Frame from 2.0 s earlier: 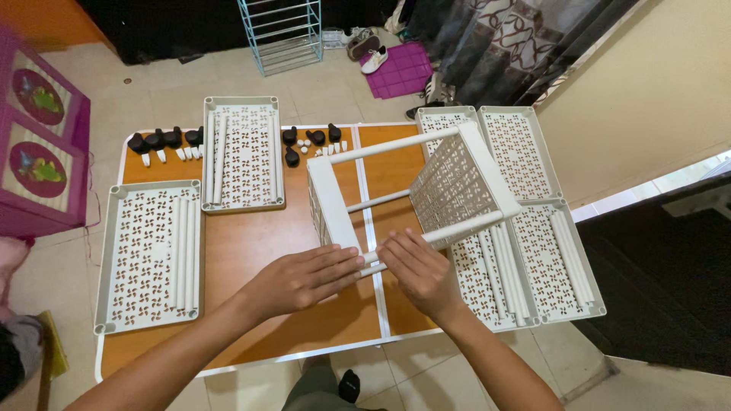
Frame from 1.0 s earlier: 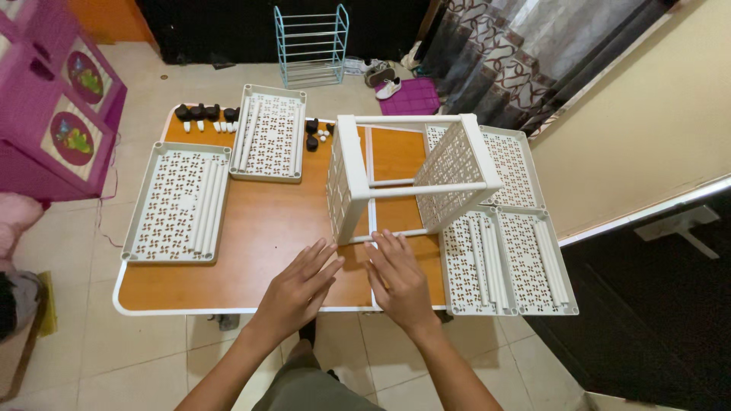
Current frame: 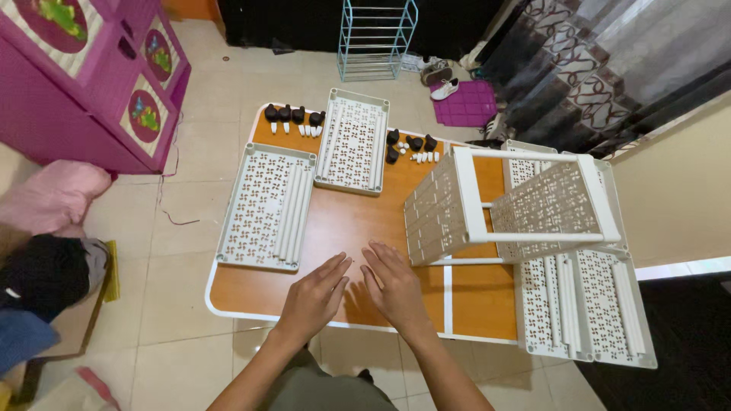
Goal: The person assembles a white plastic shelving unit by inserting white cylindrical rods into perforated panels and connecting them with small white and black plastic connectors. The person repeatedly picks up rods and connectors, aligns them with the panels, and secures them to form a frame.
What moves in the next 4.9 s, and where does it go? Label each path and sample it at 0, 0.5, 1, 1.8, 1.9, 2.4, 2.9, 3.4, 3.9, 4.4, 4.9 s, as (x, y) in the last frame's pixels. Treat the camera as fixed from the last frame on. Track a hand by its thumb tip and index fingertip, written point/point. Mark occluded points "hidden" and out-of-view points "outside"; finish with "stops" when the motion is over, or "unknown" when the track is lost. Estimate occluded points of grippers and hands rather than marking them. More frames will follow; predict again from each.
white cylindrical rod: (375, 146) (375, 146) (375, 146) (372, 148) (370, 147) (360, 140) (348, 129) (333, 187) (346, 219) (387, 251) (388, 250)
left hand: (344, 282)/(348, 261) (338, 209)/(344, 198) (347, 177)/(359, 161) (359, 174)/(370, 168) (358, 174)/(369, 169) (352, 166)/(365, 159) (339, 163)/(359, 142) (349, 210)/(354, 190) (363, 240)/(371, 218) (401, 272)/(422, 248) (408, 264)/(431, 240)
right hand: (365, 268)/(366, 251) (362, 215)/(369, 202) (362, 181)/(367, 176) (366, 180)/(371, 170) (362, 184)/(367, 176) (362, 173)/(366, 164) (361, 163)/(364, 150) (356, 211)/(366, 199) (366, 238)/(383, 209) (429, 266)/(447, 237) (469, 262)/(478, 232)

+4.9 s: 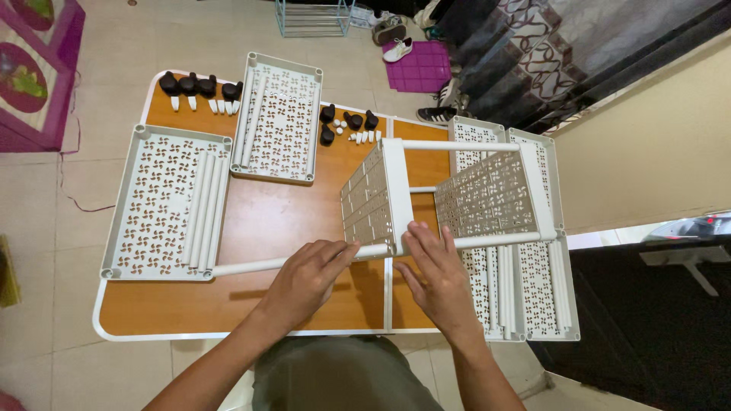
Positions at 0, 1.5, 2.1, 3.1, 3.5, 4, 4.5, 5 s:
white shelf frame of two perforated panels joined by rods: (443, 200) (441, 198) (437, 194) (432, 178) (422, 188) (389, 175) stops
white cylindrical rod: (299, 261) (297, 255) (301, 271) (330, 288) (343, 289) (346, 265) stops
left hand: (329, 271)/(353, 244) (350, 261)/(367, 245) (360, 266)/(371, 253) (378, 277)/(378, 256) (299, 292)/(296, 270) (195, 267)/(200, 247) (200, 208)/(206, 194) (232, 172)/(241, 151)
right hand: (398, 265)/(407, 232) (411, 251)/(403, 229) (418, 253)/(403, 234) (415, 257)/(414, 229) (332, 308)/(328, 279) (172, 329)/(163, 299) (216, 222)/(225, 203) (240, 175)/(246, 166)

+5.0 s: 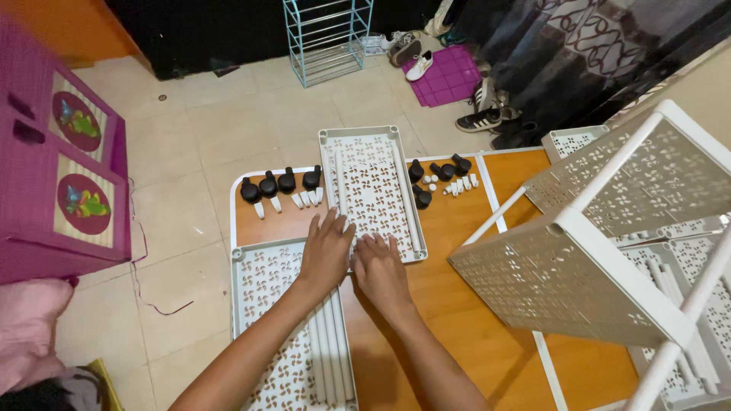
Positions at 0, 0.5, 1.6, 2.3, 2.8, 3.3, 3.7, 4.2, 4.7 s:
white cylindrical rod: (342, 196) (348, 196) (344, 224) (316, 335) outside outside outside outside outside
left hand: (343, 253)/(350, 227) (348, 224)/(353, 209) (345, 250)/(359, 221) (331, 409)/(298, 336) outside outside outside outside outside
right hand: (357, 256)/(360, 244) (355, 243)/(360, 225) (336, 298)/(354, 259) outside outside outside outside outside outside

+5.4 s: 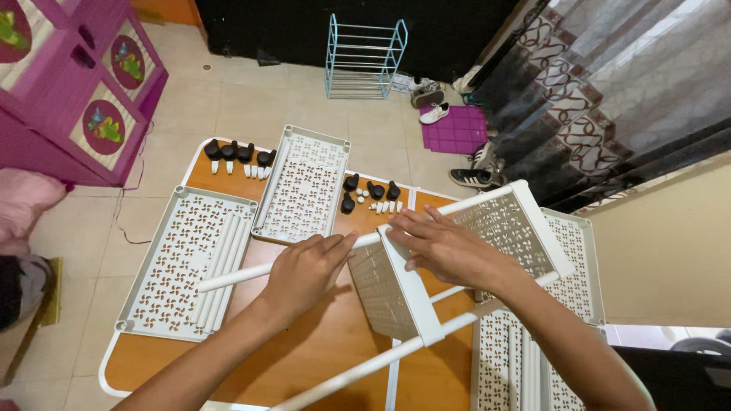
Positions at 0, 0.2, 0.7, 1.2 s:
white shelf frame of two perforated panels joined by rods: (457, 268) (455, 271) (464, 282) (471, 283)
left hand: (342, 278)/(351, 235) (332, 268)/(351, 232) (339, 263)/(358, 232) (351, 267)/(365, 237)
right hand: (411, 266)/(389, 231) (431, 246)/(385, 235) (420, 257)/(392, 235) (410, 258)/(393, 234)

